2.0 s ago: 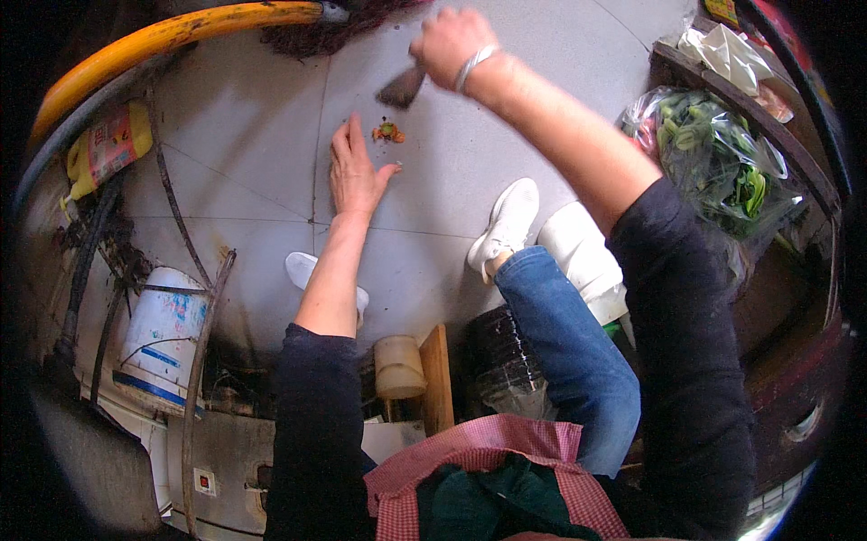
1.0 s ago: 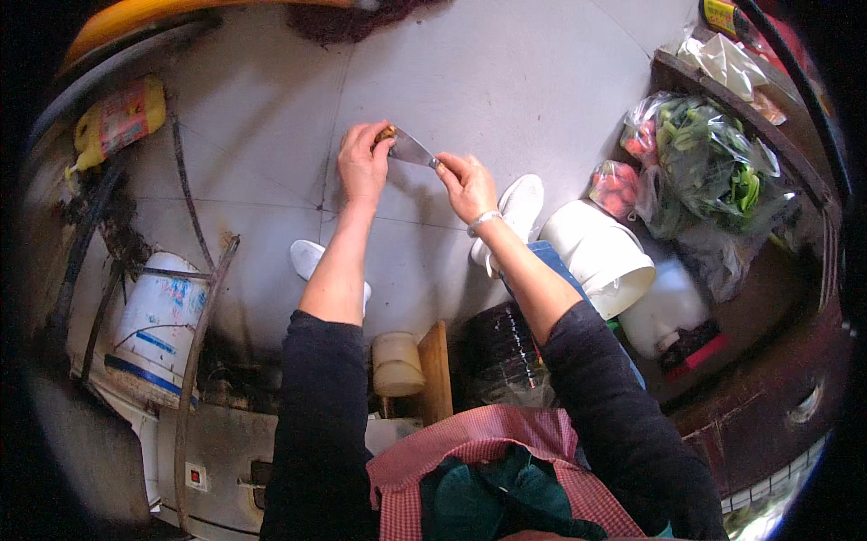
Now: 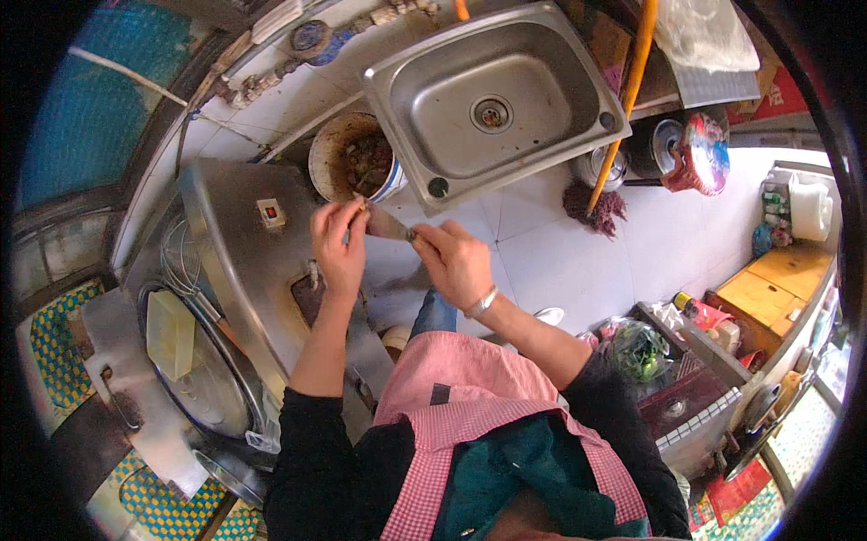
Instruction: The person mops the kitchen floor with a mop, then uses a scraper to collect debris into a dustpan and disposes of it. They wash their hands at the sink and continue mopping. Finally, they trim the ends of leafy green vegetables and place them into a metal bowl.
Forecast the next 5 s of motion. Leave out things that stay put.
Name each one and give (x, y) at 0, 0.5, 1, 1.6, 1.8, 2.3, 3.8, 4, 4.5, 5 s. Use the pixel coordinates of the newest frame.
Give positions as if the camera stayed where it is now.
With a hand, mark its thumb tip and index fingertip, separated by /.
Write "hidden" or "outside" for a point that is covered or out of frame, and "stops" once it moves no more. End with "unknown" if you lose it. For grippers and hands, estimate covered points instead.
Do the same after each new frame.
metal scraper with wooden handle: (396, 229) (456, 143) (527, 127) (496, 111) (490, 109) (496, 109) (492, 107) (496, 106) (490, 104) (466, 109)
left hand: (366, 215)/(359, 200) (336, 135)/(332, 130) outside (452, 71)/(458, 81) (471, 114)/(479, 123) (482, 111)/(489, 115) (487, 120)/(494, 130) (483, 111)/(495, 117) (487, 109)/(501, 111) (475, 123)/(480, 124)
right hand: (420, 245)/(420, 233) (478, 162)/(482, 156) (537, 145)/(546, 141) (501, 129)/(511, 127) (494, 124)/(505, 129) (502, 130)/(510, 131) (499, 119)/(510, 117) (502, 123)/(511, 118) (500, 118)/(510, 112) (487, 112)/(495, 115)

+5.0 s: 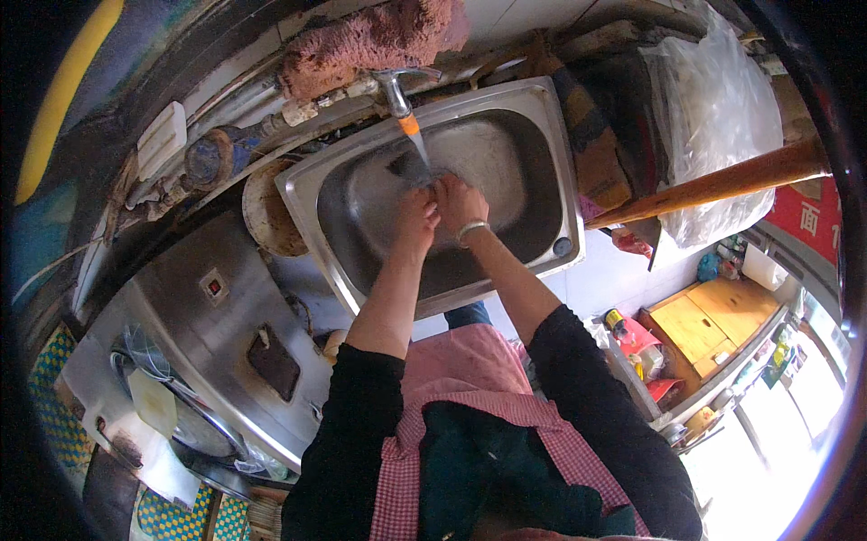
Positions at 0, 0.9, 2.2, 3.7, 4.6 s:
metal scraper with wooden handle: (413, 173) (395, 234) (619, 470) (620, 474) hidden
string mop with yellow-orange handle: (691, 192) (691, 192) (691, 192) (560, 204) (663, 510)
left hand: (421, 189)/(427, 190) (384, 249)/(386, 237) (557, 275)/(540, 220) (620, 57)/(585, 50) outside
right hand: (436, 186)/(445, 185) (451, 186)/(431, 162) (622, 465)/(616, 464) (622, 466)/(620, 465) (603, 415)/(593, 401)

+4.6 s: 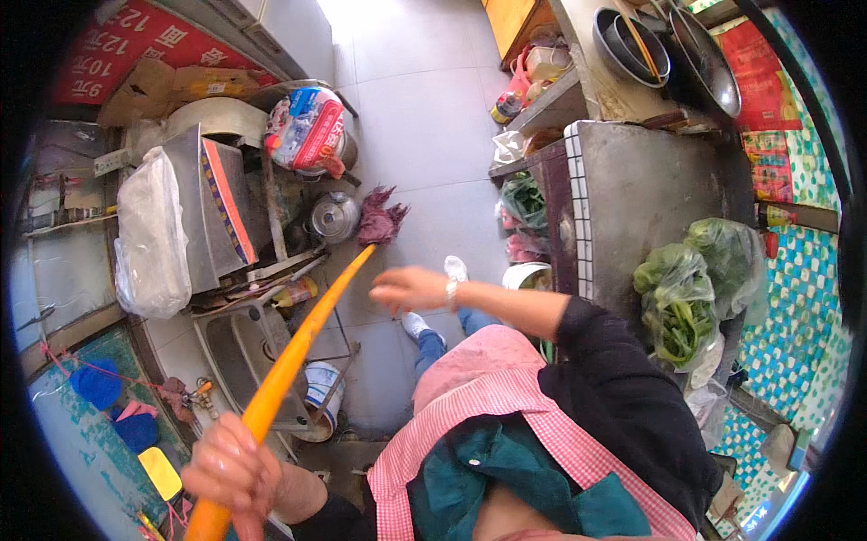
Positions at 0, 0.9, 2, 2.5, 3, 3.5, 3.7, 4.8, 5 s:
string mop with yellow-orange handle: (295, 352) (368, 233) (400, 194) (376, 282) (363, 125) (371, 210) (375, 281) (377, 253) (397, 145)
left hand: (244, 538)/(245, 509) (352, 339)/(366, 322) (388, 314)/(378, 297) (353, 451)/(342, 429) (377, 186)/(370, 181) (371, 315)/(369, 304) (377, 418)/(370, 400) (369, 412)/(359, 391) (384, 216)/(378, 206)
right hand: (376, 290)/(376, 291) (352, 241)/(357, 240) (390, 209)/(404, 202) (357, 326)/(374, 320) (350, 134)/(369, 134) (364, 200)/(376, 192) (368, 276)/(380, 267) (368, 268)/(377, 270) (387, 143)/(407, 142)

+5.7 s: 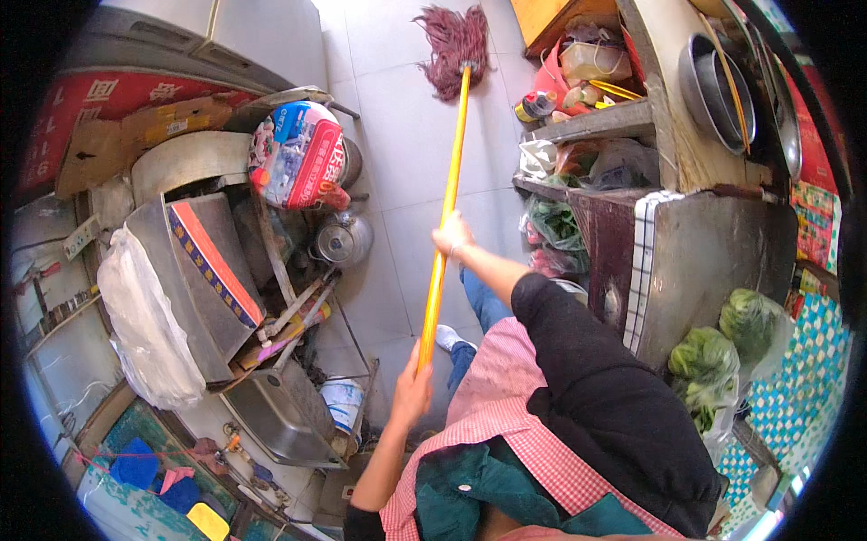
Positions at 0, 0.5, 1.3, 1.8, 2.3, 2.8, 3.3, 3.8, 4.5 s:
string mop with yellow-orange handle: (447, 216) (413, 342) (449, 76) (468, 202) (425, 356) (413, 226) (372, 138) (386, 282) (412, 397)
left hand: (429, 368)/(419, 342) (397, 502)/(384, 483) (452, 165)/(433, 144) (431, 360)/(418, 326) (379, 515)/(365, 494) (407, 393)/(401, 374) (393, 257)/(406, 249) (405, 440)/(411, 424) outside/(412, 531)
right hand: (438, 233)/(453, 221) (393, 395)/(412, 380) (439, 85)/(461, 78) (455, 204)/(474, 194) (401, 387)/(416, 376) (390, 251)/(414, 245) (362, 133)/(382, 132) (378, 272)/(396, 262) (403, 420)/(416, 416)

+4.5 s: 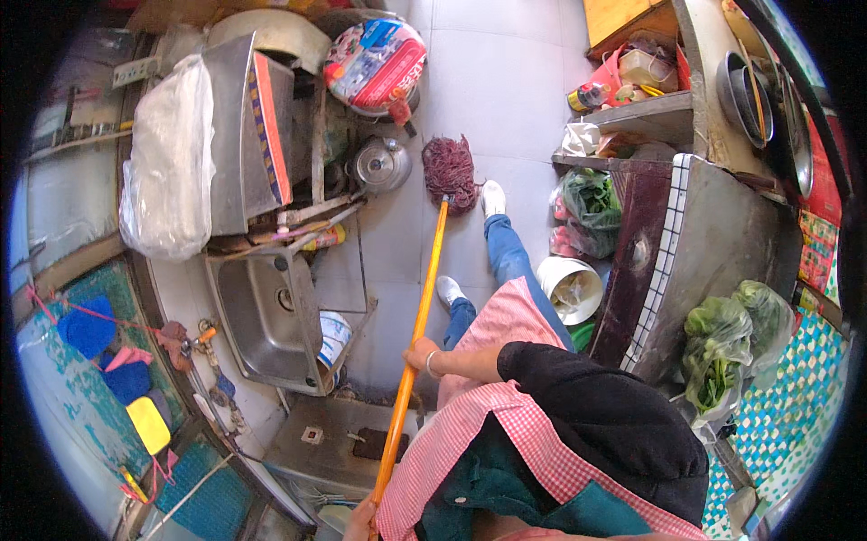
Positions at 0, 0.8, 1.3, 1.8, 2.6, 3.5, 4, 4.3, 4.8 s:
string mop with yellow-orange handle: (420, 325) (524, 37) (515, 123) (426, 291) (467, 228) (378, 390) (447, 310) (493, 272) (399, 386)
left hand: (377, 492)/(383, 481) (509, 82)/(512, 89) (471, 230)/(468, 224) (348, 437)/(348, 421) (445, 356)/(442, 339) (375, 529)/(375, 516) (412, 436)/(407, 416) (452, 398)/(445, 376) (365, 511)/(353, 498)
right hand: (400, 352)/(414, 354) (511, 46)/(525, 50) (498, 138)/(512, 136) (394, 317)/(414, 311) (455, 213)/(463, 212) (366, 429)/(381, 417) (437, 304)/(445, 304) (480, 261)/(491, 261) (380, 390)/(391, 390)

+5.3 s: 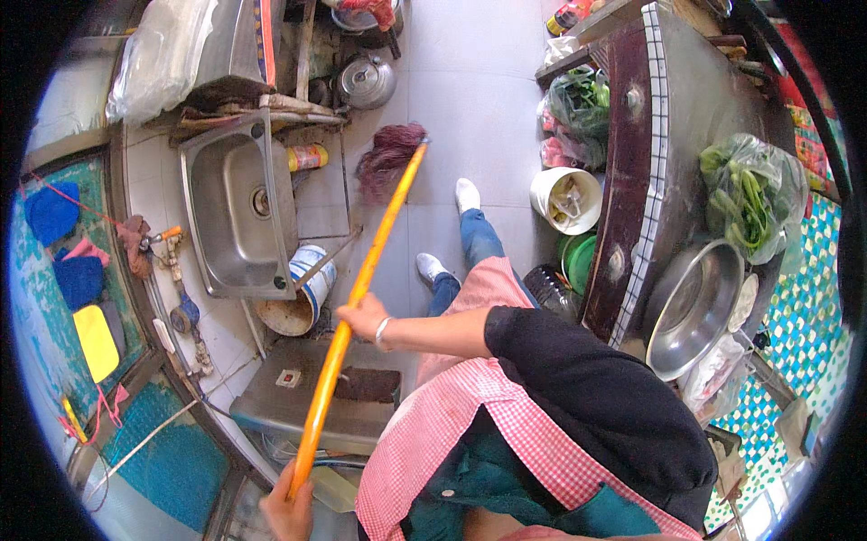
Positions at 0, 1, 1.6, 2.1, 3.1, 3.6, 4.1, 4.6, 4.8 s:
string mop with yellow-orange handle: (363, 281) (407, 195) (366, 302) (448, 102) (450, 60) (509, 159) (500, 180) (552, 196) (570, 154)
left hand: (306, 480)/(290, 462) (381, 354)/(397, 353) (337, 475)/(344, 466) (405, 225)/(417, 230) outside (504, 24)/(515, 21) (620, 104)/(614, 94) (609, 104)/(609, 105) (633, 27)/(636, 32)
right hand: (340, 305)/(352, 310) (397, 204)/(412, 205) (344, 343)/(358, 343) (427, 111)/(439, 116) (420, 52)/(404, 65) (487, 155)/(476, 161) (461, 180)/(449, 182) (530, 205)/(520, 205) (550, 147)/(541, 144)

